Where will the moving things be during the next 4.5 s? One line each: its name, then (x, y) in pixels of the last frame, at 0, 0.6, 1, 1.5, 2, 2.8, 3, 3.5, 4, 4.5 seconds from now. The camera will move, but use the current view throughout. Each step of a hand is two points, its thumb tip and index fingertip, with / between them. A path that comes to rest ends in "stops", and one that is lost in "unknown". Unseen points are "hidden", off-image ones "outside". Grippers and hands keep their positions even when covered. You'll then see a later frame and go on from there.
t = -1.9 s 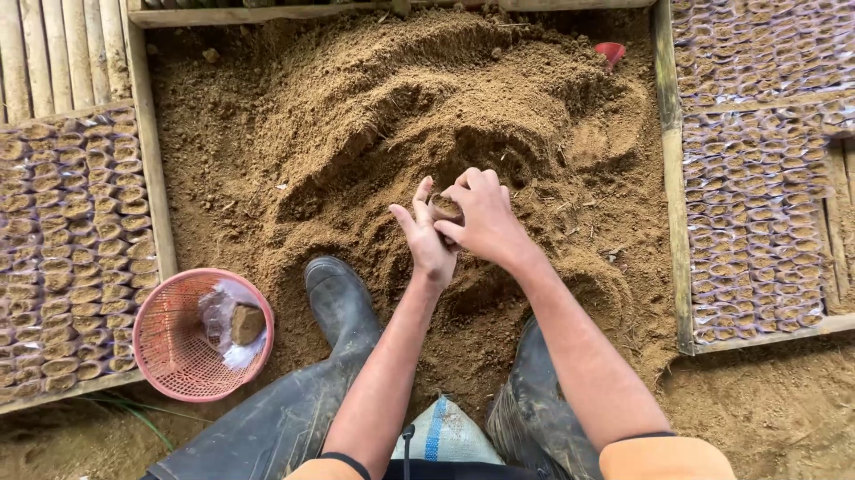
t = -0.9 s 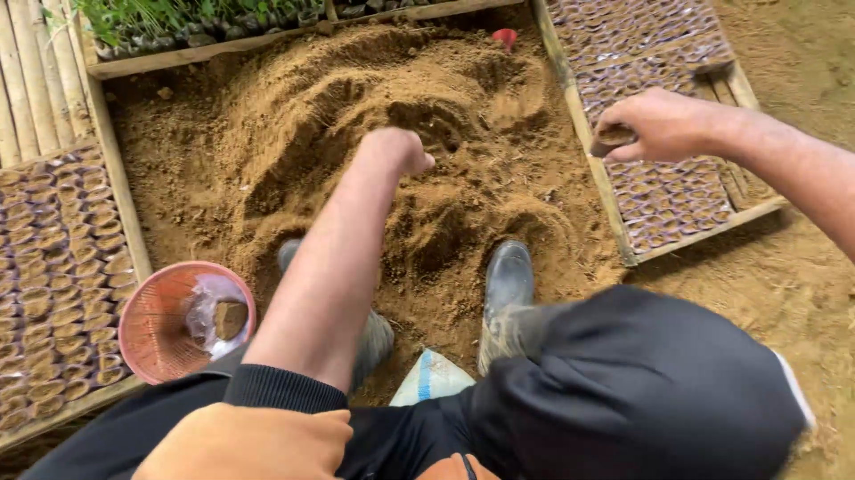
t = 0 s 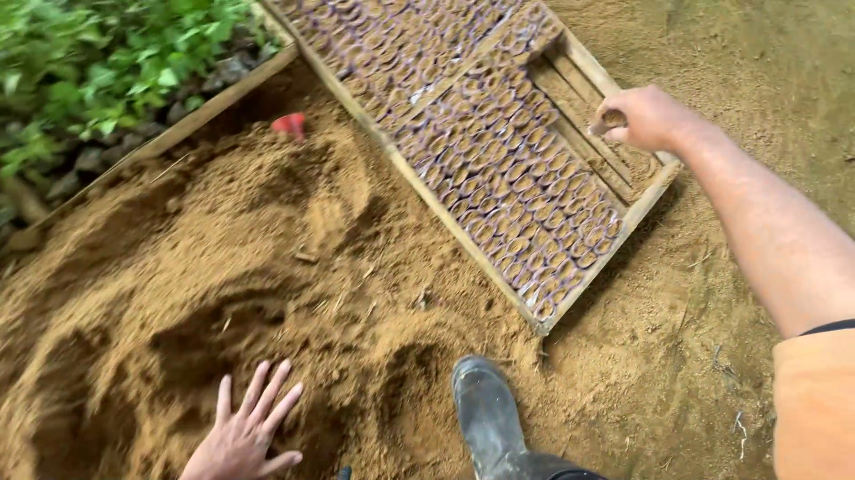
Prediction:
small soil-filled plastic seedling bag: (609, 121) (562, 127) (560, 127) (566, 117) (569, 118) hidden hidden hidden hidden hidden
left hand: (305, 460)/(301, 382) (219, 402)/(226, 367) (306, 412)/(309, 362) (316, 422)/(313, 359) (318, 419)/(314, 357) (299, 430)/(309, 367) (283, 429)/(298, 371) outside/(188, 449) outside outside
right hand: (606, 136)/(595, 133) (559, 133)/(553, 126) (563, 137)/(552, 124) (564, 131)/(561, 113) (569, 131)/(566, 109) (393, 361)/(380, 355) (363, 372)/(357, 366) (302, 357)/(288, 351) (277, 409)/(241, 406) (241, 437)/(233, 434)

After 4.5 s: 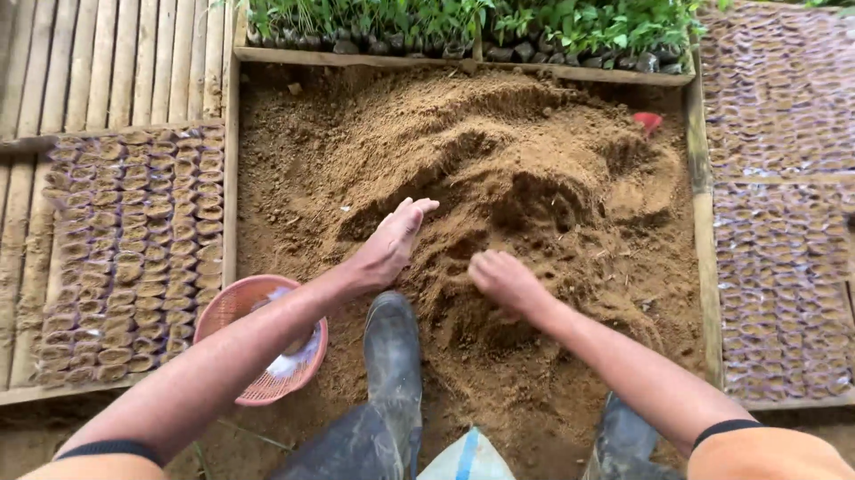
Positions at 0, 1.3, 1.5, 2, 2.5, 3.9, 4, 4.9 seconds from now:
left hand: (416, 206)/(439, 205) (513, 271)/(476, 254) (516, 266)/(492, 253) (493, 194)/(515, 209) (468, 174)/(490, 196) (270, 335)/(274, 334) (265, 332)/(270, 332) (316, 292)/(318, 255)
right hand: (481, 276)/(475, 270) (529, 264)/(533, 239) (525, 273)/(528, 250) (532, 243)/(524, 211) (495, 255)/(503, 226) (503, 222)/(501, 233) (501, 222)/(501, 231) (496, 228)/(498, 232)

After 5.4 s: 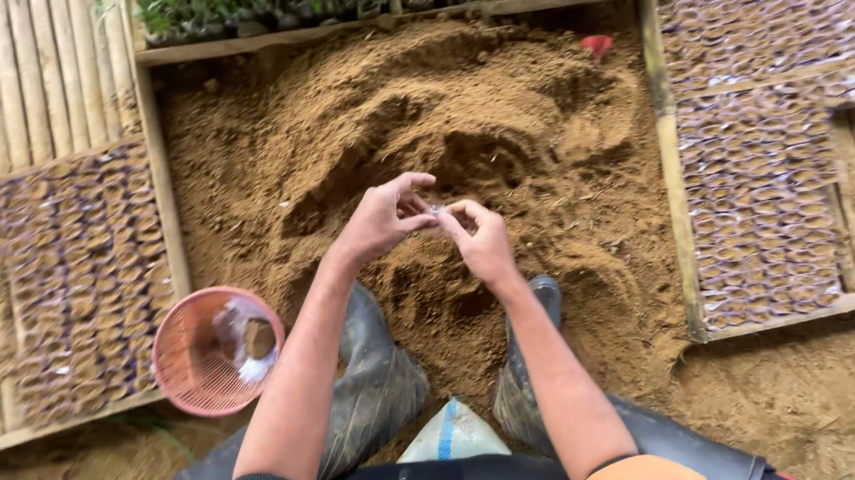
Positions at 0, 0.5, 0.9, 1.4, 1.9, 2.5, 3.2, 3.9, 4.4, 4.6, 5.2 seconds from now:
small clear plastic seedling bag: (432, 211) (458, 200) (460, 219) (462, 208) (450, 211) (436, 217) (420, 222) (451, 225) stops
left hand: (432, 222)/(434, 178) (463, 221)/(462, 219) (442, 214)/(444, 221) (405, 192)/(428, 196) (432, 200)/(429, 192) (436, 212)/(425, 190) (414, 223)/(424, 213) (460, 248)/(467, 236) (453, 259)/(454, 251) (451, 264)/(455, 251) (455, 247)/(453, 245)
right hand: (437, 215)/(436, 213) (465, 203)/(464, 194) (471, 204)/(471, 198) (479, 194)/(481, 188) (460, 204)/(463, 195) (428, 242)/(434, 217) (473, 230)/(455, 211) (465, 229)/(446, 209) (477, 233)/(451, 194) (468, 250)/(460, 206) (468, 241)/(442, 209)

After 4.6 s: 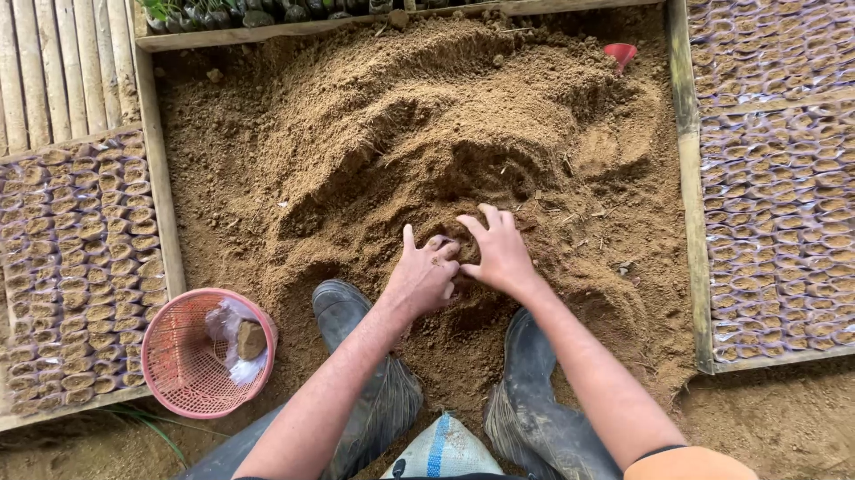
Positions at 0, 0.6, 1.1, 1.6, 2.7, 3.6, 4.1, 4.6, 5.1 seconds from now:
left hand: (449, 282)/(454, 267) (455, 264)/(454, 261) (450, 281)/(456, 273) (452, 274)/(456, 268) (450, 279)/(453, 275) (447, 284)/(452, 278) (447, 283)/(452, 279) (445, 277)/(448, 272) (449, 269)/(448, 268)
right hand: (468, 268)/(463, 221) (468, 260)/(443, 224) (478, 274)/(467, 224) (469, 260)/(457, 219) (472, 210)/(474, 222) (447, 223)/(448, 218) (552, 190)/(556, 176) (479, 231)/(468, 220) (477, 218)/(467, 217)

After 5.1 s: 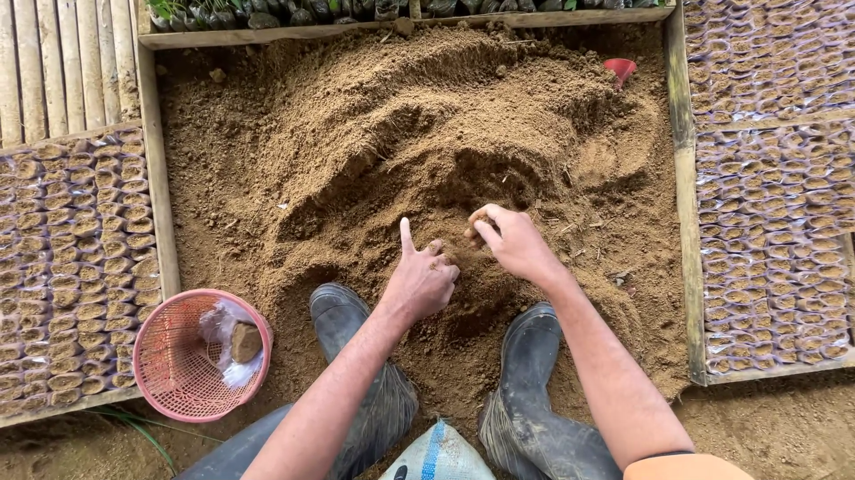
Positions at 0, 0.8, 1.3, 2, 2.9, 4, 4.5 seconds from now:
right hand: (480, 225)/(469, 224) (481, 218)/(479, 237) (473, 246)/(466, 240) (479, 269)/(456, 240) (479, 269)/(455, 231) (473, 267)/(462, 251) (475, 264)/(438, 224)

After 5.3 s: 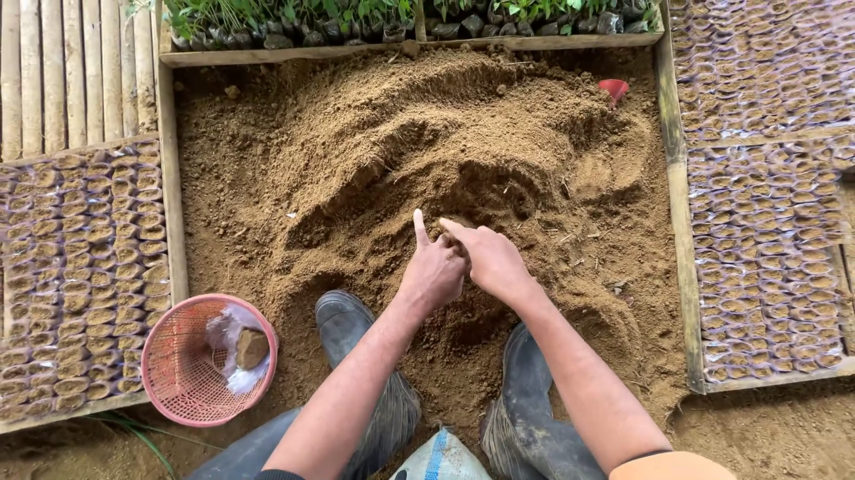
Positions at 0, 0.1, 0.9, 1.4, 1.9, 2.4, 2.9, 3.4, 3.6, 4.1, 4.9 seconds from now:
small clear plastic seedling bag: (453, 241) (450, 241) (450, 249) (447, 245) (466, 245) (469, 250) (447, 257) (410, 252) (421, 248) (445, 246) (452, 248)
left hand: (455, 262)/(460, 257) (455, 264)/(459, 261) (457, 276)/(457, 267) (423, 255)/(428, 258) (453, 219)/(479, 228) (447, 229)/(481, 236) (420, 231)/(458, 240) (388, 226)/(416, 236) (400, 223)/(426, 230) (426, 226)/(448, 232) (435, 225)/(465, 232)
right hand: (481, 258)/(448, 225) (482, 262)/(444, 226) (468, 260)/(446, 243) (462, 254)/(449, 233) (479, 256)/(472, 232) (490, 269)/(470, 245) (475, 272)/(451, 248) (457, 262)/(450, 246) (474, 247)/(471, 232) (507, 228)/(499, 216) (451, 265)/(454, 239)

